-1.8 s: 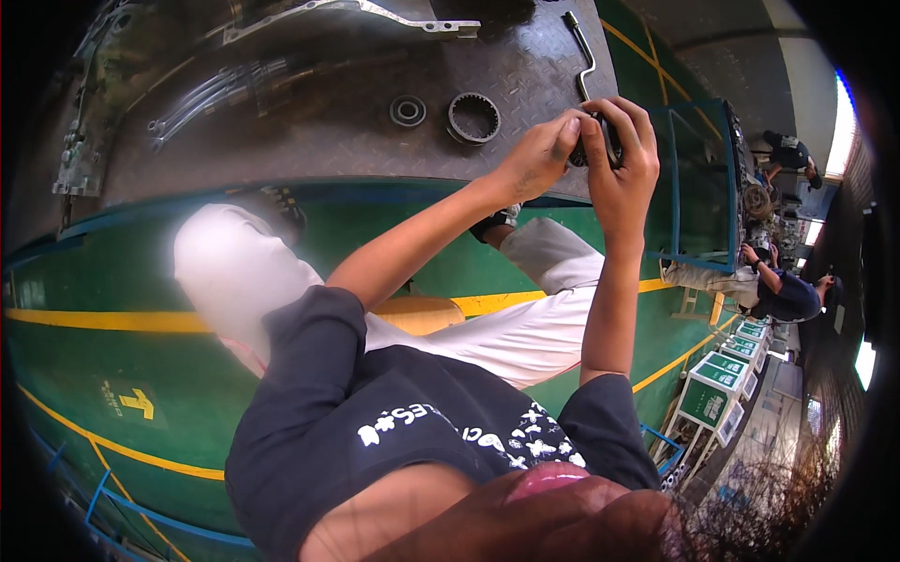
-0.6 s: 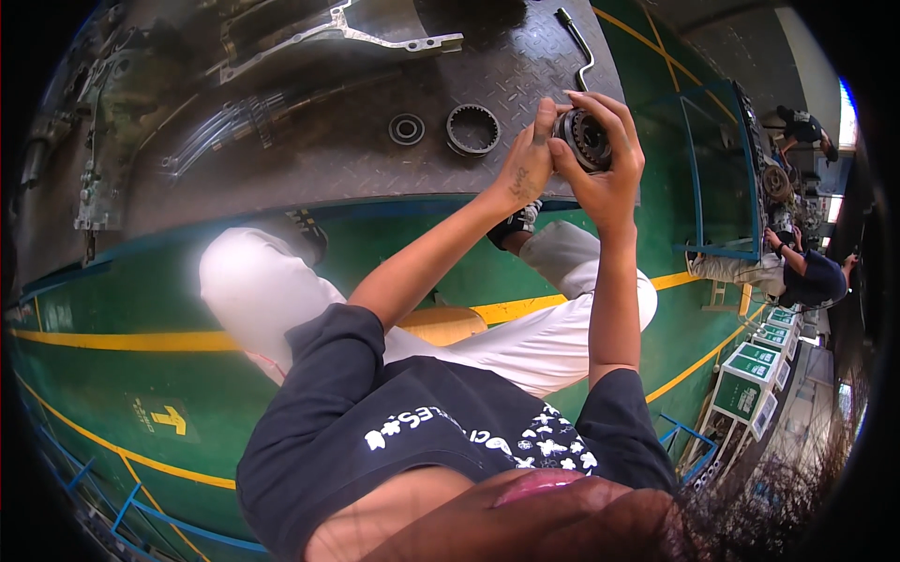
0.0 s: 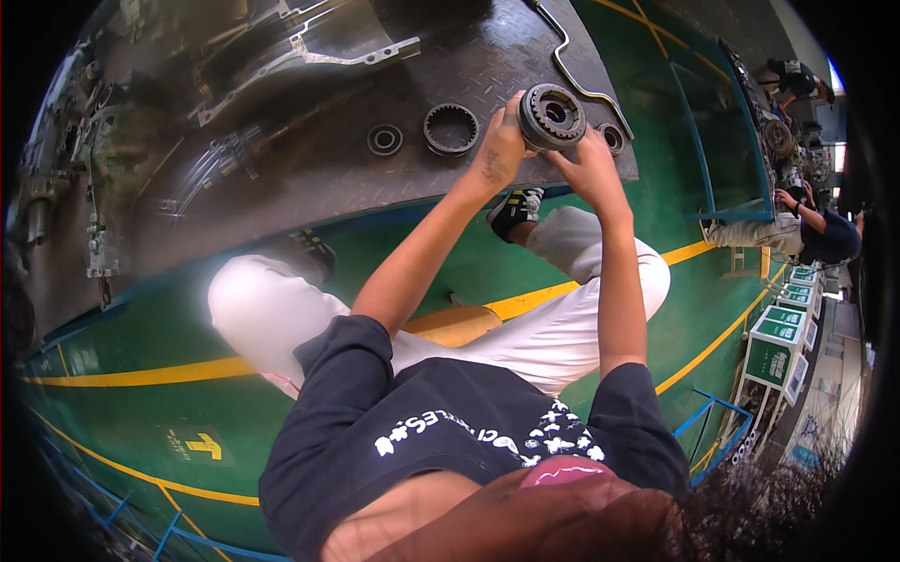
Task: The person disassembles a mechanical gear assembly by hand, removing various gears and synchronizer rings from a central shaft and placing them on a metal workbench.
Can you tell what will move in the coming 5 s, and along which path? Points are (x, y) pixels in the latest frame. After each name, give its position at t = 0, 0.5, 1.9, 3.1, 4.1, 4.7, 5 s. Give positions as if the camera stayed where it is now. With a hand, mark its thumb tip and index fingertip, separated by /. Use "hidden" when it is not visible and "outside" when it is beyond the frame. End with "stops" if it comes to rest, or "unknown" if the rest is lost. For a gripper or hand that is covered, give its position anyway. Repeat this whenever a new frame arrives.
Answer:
splined synchronizer hub: (555, 114) (559, 122) (538, 98) (552, 103) (556, 112) (558, 114) (563, 112)
dark synchronizer sleeve ring: (551, 118) (549, 126) (533, 106) (548, 108) (545, 117) (542, 119) (538, 125)
small steel gear with collar: hidden (629, 101) (619, 99) hidden (556, 150) stops
left hand: (512, 87)/(545, 118) (520, 96)/(544, 122) (498, 77)/(543, 95) (506, 78)/(546, 101) (503, 75)/(559, 102) (500, 75)/(563, 114) (507, 85)/(540, 112)
right hand: (556, 143)/(561, 120) (620, 112)/(630, 79) (627, 105)/(625, 76) (528, 146)/(578, 59) (545, 128)/(545, 74) (545, 131)/(541, 80) (536, 114)/(543, 76)

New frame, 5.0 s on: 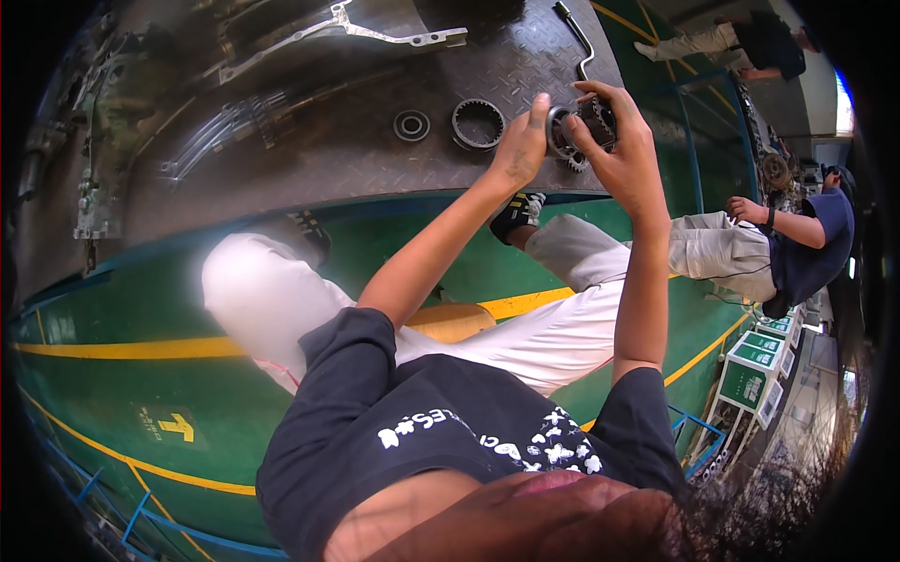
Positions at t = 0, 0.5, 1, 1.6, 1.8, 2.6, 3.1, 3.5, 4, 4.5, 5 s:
splined synchronizer hub: (596, 124) (595, 116) (576, 118) (568, 116) (572, 96) (450, 113) (467, 118) (449, 126) (467, 113) (463, 135) (438, 132)
dark synchronizer sleeve ring: (561, 132) (540, 139) (528, 151) stops
small steel gear with collar: (578, 160) (578, 160) (578, 160) (578, 160) (578, 160) (586, 142) (561, 88) (560, 119) (563, 73) (490, 105) (458, 102)
left hand: (540, 90)/(565, 120) (534, 134)/(526, 119) (542, 159)/(548, 104) (581, 153)/(575, 111) (599, 143)/(597, 100) (495, 154)/(474, 110) (510, 160)/(487, 114) (493, 164)/(474, 125) (506, 154)/(485, 118) (513, 162)/(495, 112) (492, 156)/(472, 119)
right hand: (570, 122)/(582, 87) (568, 116)/(585, 85) (551, 117)/(566, 90) (602, 107)/(587, 69) (633, 102)/(623, 78) (578, 155)/(573, 124) (558, 121)/(544, 48) (559, 136)/(551, 105) (569, 96)/(562, 47) (511, 153)/(480, 61) (528, 170)/(524, 119)

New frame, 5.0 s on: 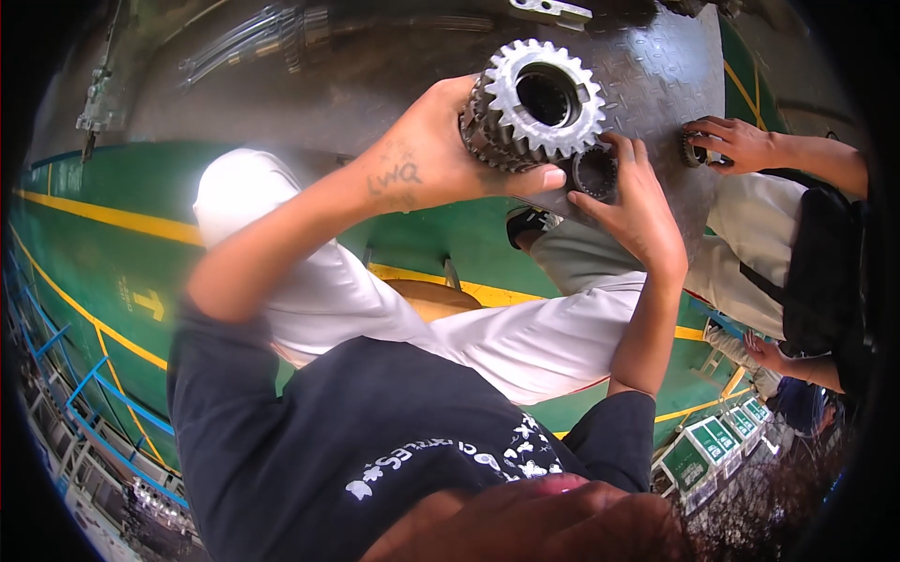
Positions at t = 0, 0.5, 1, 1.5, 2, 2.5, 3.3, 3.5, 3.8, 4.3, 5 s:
splined synchronizer hub: (502, 126) (520, 150) (510, 144) (529, 137) (531, 155) (535, 134) (534, 138) (532, 143) (527, 139) (530, 123) (520, 125)
dark synchronizer sleeve ring: (596, 170) (770, 161) (588, 139) (593, 137) (592, 167) (604, 139) (605, 138) (607, 148) (606, 143) (596, 105) (567, 144)
small steel gear with collar: (543, 98) (573, 143) (559, 139) (589, 136) (604, 164) (615, 146) (613, 133) (613, 142) (608, 141) (602, 105) (578, 135)
left hand: (557, 188)/(551, 126) (567, 216)/(571, 144) (556, 209)/(570, 135) (578, 197)/(583, 131) (570, 220)/(584, 138) (577, 210)/(588, 109) (580, 217)/(586, 103) (576, 224)/(589, 109) (582, 223)/(587, 105) (572, 187)/(576, 81) (560, 181)/(573, 92)
right hand: (586, 197)/(607, 140) (766, 202)/(758, 86) (589, 229)/(578, 42) (550, 182)/(553, 37) (567, 223)/(525, 92) (568, 193)/(545, 63) (578, 197)/(585, 9) (587, 210)/(591, 11) (585, 204)/(579, 19) (548, 129)/(571, 16) (524, 149)/(518, 68)

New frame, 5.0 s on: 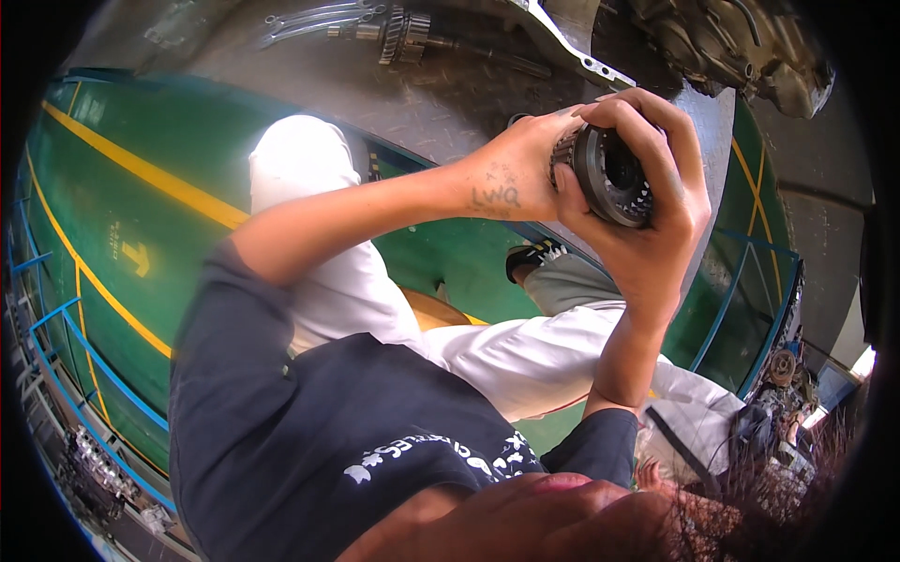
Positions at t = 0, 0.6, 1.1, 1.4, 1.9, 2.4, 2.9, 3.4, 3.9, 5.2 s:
splined synchronizer hub: (565, 160) (567, 172) hidden hidden hidden (545, 145) (575, 175) (590, 189) (584, 185) (588, 159)
dark synchronizer sleeve ring: (615, 173) (737, 173) (618, 196) (631, 188) (623, 180) (747, 230) (651, 193) (672, 213) (601, 181) (605, 159)
small steel gear with collar: (617, 171) (606, 173) (604, 183) (617, 176) (616, 173) (736, 206) (634, 180) hidden hidden hidden
left hand: (589, 209)/(610, 143) (597, 219)/(621, 149) (528, 189)/(544, 140) (511, 150)/(524, 118) (524, 161)/(537, 122) (573, 199)/(591, 152) (590, 221)/(616, 171) (596, 230)/(608, 186) (576, 222)/(592, 185) (582, 204)/(598, 176)
right hand: (578, 174)/(596, 115) (774, 185)/(746, 104) (596, 232)/(617, 154) (604, 218)/(623, 166) (596, 217)/(614, 164) (709, 221)/(749, 171) (639, 206)/(648, 164) (615, 257)/(634, 144) (553, 191)/(589, 87) (558, 174)/(582, 85)

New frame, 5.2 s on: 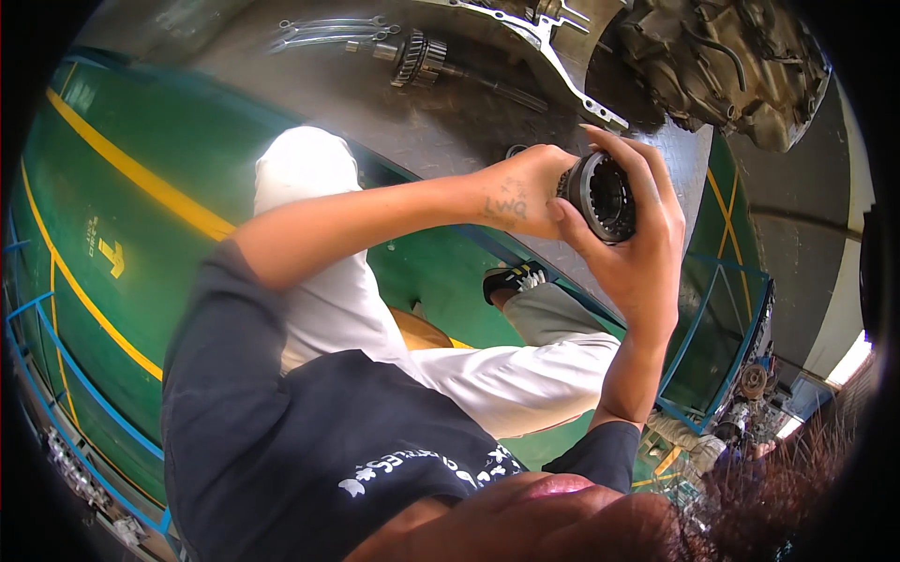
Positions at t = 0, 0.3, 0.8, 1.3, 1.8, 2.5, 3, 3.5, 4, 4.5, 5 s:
dark synchronizer sleeve ring: (605, 197) (604, 196) (611, 205) (611, 212) (606, 203) (606, 208) (602, 212) (579, 207) (585, 198) (585, 204) (587, 213)
left hand: (575, 233)/(589, 207) (577, 232)/(588, 207) (579, 240)/(588, 210) (581, 247)/(585, 210) (583, 246)/(587, 212) (575, 245)/(591, 212) (577, 244)/(596, 207) (576, 234)/(576, 211) (579, 223)/(572, 198) (583, 235)/(597, 195) (578, 227)/(594, 198)
right hand: (561, 207)/(592, 129) (575, 226)/(606, 133) (581, 212)/(620, 155) (610, 248)/(602, 158) (599, 242)/(606, 145) (602, 241)/(604, 152) (601, 246)/(582, 161) (566, 191)/(574, 154) (574, 186)/(581, 157) (570, 190)/(569, 155) (566, 193)/(552, 157)

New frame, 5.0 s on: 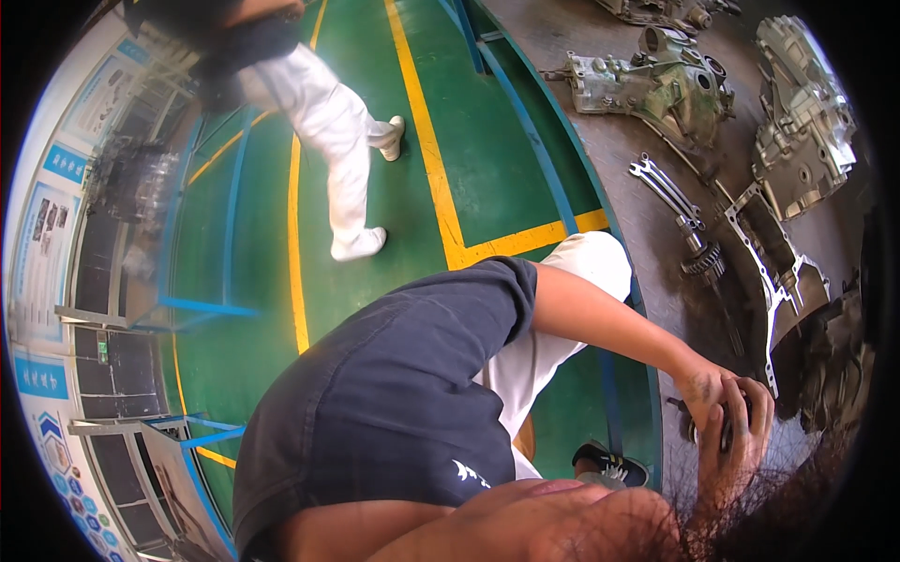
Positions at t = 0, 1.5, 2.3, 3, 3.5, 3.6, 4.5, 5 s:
dark synchronizer sleeve ring: (726, 429) (727, 422) (728, 416) (742, 399) (743, 410) stops
left hand: (701, 444)/(723, 432) (696, 433)/(710, 428) (703, 431)/(729, 421) (714, 433)/(725, 410) (706, 445)/(736, 420) stops
right hand: (726, 408)/(733, 381) (715, 413)/(721, 381) (723, 406)/(746, 359) (741, 380)/(778, 370) (712, 420)/(766, 377) (711, 426)/(765, 379) stops

